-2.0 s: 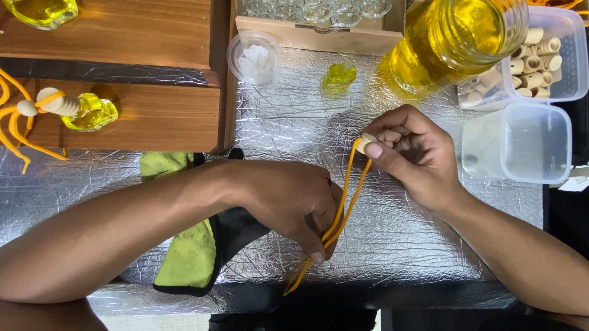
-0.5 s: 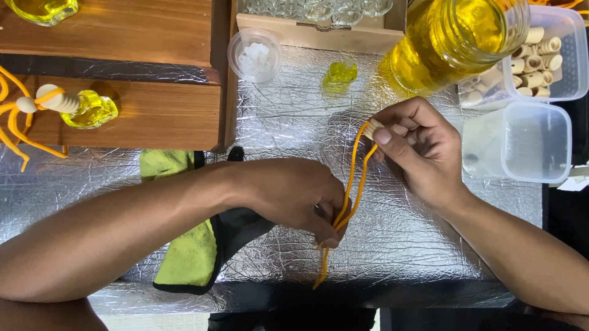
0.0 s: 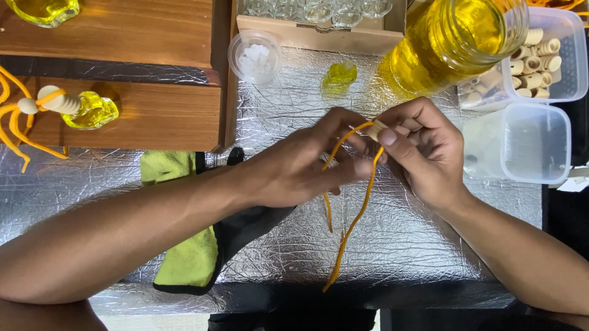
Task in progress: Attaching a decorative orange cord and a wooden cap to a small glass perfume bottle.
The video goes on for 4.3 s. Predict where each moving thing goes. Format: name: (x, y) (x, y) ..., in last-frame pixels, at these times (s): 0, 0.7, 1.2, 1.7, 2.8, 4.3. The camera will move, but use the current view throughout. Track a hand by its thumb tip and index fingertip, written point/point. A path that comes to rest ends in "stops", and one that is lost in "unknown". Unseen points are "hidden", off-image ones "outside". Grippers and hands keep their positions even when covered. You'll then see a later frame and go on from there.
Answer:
ribbed wooden cap: (376, 131) (364, 151) (362, 154) (365, 151) (361, 157) (362, 157)
orange cord: (375, 167) (371, 183) (381, 190) (382, 187) (382, 193) (376, 193)
left hand: (367, 170)/(373, 132) (359, 153)/(344, 166) (351, 157)/(332, 168) (353, 164)/(338, 171) (351, 164)/(343, 170) (356, 160)/(361, 162)
right hand: (383, 134)/(385, 125) (365, 155)/(366, 143) (365, 157)/(365, 144) (369, 154)/(367, 141) (364, 161)/(362, 146) (367, 165)/(361, 144)

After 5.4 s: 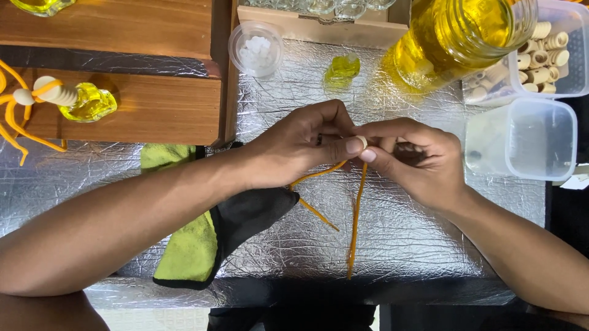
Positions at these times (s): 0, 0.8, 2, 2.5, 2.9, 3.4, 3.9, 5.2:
ribbed wooden cap: (361, 143) (364, 150) (379, 133) (389, 125) (390, 119) (396, 116) (394, 115) (407, 102)
orange cord: (363, 179) (335, 178) (365, 129) (371, 149) (372, 145) (376, 143) (370, 151) (380, 143)
left hand: (359, 150)/(353, 147) (366, 152)/(365, 177) (359, 139)/(353, 161) (358, 190)/(342, 215) (352, 185)/(330, 212) (360, 191)/(354, 213) (349, 234)/(333, 241) (351, 225)/(329, 238)
right hand: (365, 155)/(364, 132) (367, 157)/(363, 135) (384, 134)/(387, 125) (392, 127)/(395, 120) (398, 120)/(394, 119) (404, 113)/(400, 113) (400, 110)/(396, 109) (417, 97)/(412, 98)

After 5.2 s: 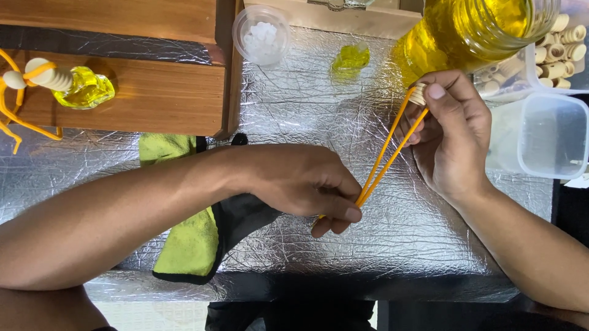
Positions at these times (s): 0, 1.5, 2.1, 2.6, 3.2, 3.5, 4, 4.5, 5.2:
ribbed wooden cap: (419, 94) (416, 94) (416, 92) (416, 92) (393, 119) (389, 127) (381, 134) stops
orange cord: (390, 136) (399, 142) (392, 130) (393, 128) (360, 129) (365, 92) (361, 102) (362, 99) (352, 118)
left hand: (358, 220)/(335, 233) (362, 193)/(364, 215) (365, 110)/(381, 146) (364, 106)/(391, 149) (321, 145)/(372, 160) (330, 110)/(353, 102) (323, 112)/(376, 99) (331, 105)/(349, 90) (261, 89)/(319, 8)
right hand: (430, 88)/(424, 90) (429, 88)/(422, 91) (430, 87)/(424, 90) (431, 87)/(424, 91) (399, 119)/(400, 112) (393, 134)/(397, 117) (382, 145)/(388, 124) stops

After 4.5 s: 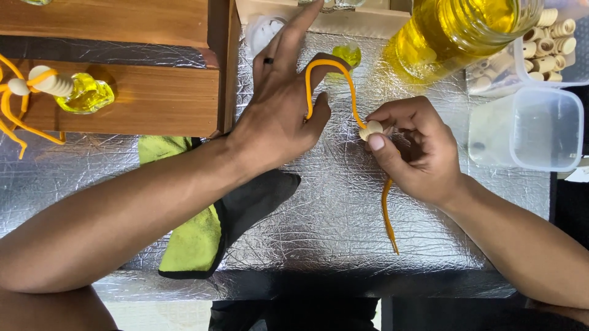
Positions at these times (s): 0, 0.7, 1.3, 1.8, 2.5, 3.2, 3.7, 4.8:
ribbed wooden cap: (371, 131) (372, 130) (375, 128) (373, 130) (377, 114) (373, 122) (373, 125) (374, 119)
orange cord: (353, 97) (344, 115) (347, 112) (353, 121) (390, 181) (385, 175) (381, 170) (381, 170)
small glass bottle of yellow perfume: (345, 58) (345, 58) (345, 58) (345, 58) (353, 141) (356, 130) stops
left hand: (324, 103)/(341, 88) (256, 90)/(310, 10) (292, 59)/(320, 13) (327, 106)/(359, 73) (360, 154)/(363, 134) (357, 146)/(363, 130) (368, 147)/(356, 136) (347, 146)/(355, 125)
right hand: (374, 141)/(379, 117) (374, 139)/(381, 118) (378, 139)/(381, 118) (373, 139)/(377, 120) (377, 125)/(384, 104) (378, 135)/(376, 105) (369, 137)/(380, 113) (373, 130)/(373, 104)

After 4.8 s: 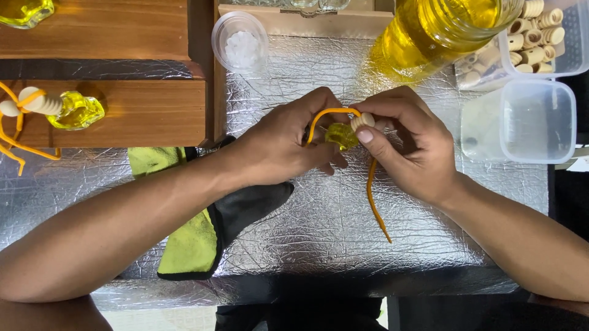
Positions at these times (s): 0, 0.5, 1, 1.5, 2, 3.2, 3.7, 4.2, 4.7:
ribbed wooden cap: (363, 122) (365, 121) (370, 113) (370, 114) (371, 123) (374, 125) (364, 119) (361, 127) (364, 130)
orange cord: (372, 173) (370, 170) (371, 166) (371, 166) (384, 176) (383, 176) (370, 167) (370, 177) (373, 176)
small glass bottle of yellow perfume: (341, 135) (343, 135) (349, 128) (350, 126) (346, 133) (351, 128) (338, 123) (337, 133) (337, 131)
left hand: (338, 150)/(344, 129) (350, 147)/(340, 129) (341, 125)/(341, 122) (342, 132)/(340, 120) (342, 133)/(359, 135) (348, 145)/(349, 110) (345, 143)/(340, 110) (340, 109)/(353, 128) (349, 141)/(353, 130)
right hand: (362, 133)/(361, 107) (364, 131)/(363, 105) (372, 122)/(368, 91) (371, 126)/(369, 92) (367, 141)/(378, 108) (368, 132)/(391, 113) (368, 129)/(368, 106) (363, 140)/(362, 113) (362, 142)/(363, 118)

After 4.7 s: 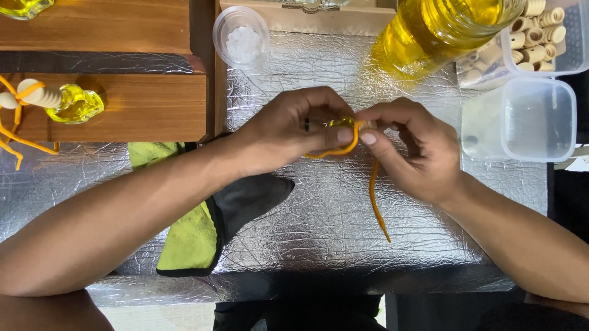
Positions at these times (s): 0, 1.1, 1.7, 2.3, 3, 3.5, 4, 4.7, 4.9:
ribbed wooden cap: (366, 127) (374, 127) (372, 138) (358, 166) (366, 162) (368, 157) (367, 173) stops
orange cord: (375, 173) (349, 145) (352, 151) (339, 170) (347, 171) (349, 163) (347, 179) stops
small glass bottle of yellow perfume: (339, 127) (350, 135) (347, 145) (337, 155) (340, 156) (344, 150) (339, 161) stops
left hand: (351, 137)/(355, 127) (352, 151)/(356, 143) (350, 162)/(365, 136) (351, 181)/(339, 148) (357, 185)/(343, 154) (354, 178)/(350, 146) (340, 174)/(334, 156) stops
right hand: (364, 138)/(365, 115) (364, 137)/(375, 121) (363, 151)/(366, 128) (342, 183)/(351, 156) (355, 175)/(358, 151) (355, 165)/(363, 145) (351, 181)/(361, 161) stops

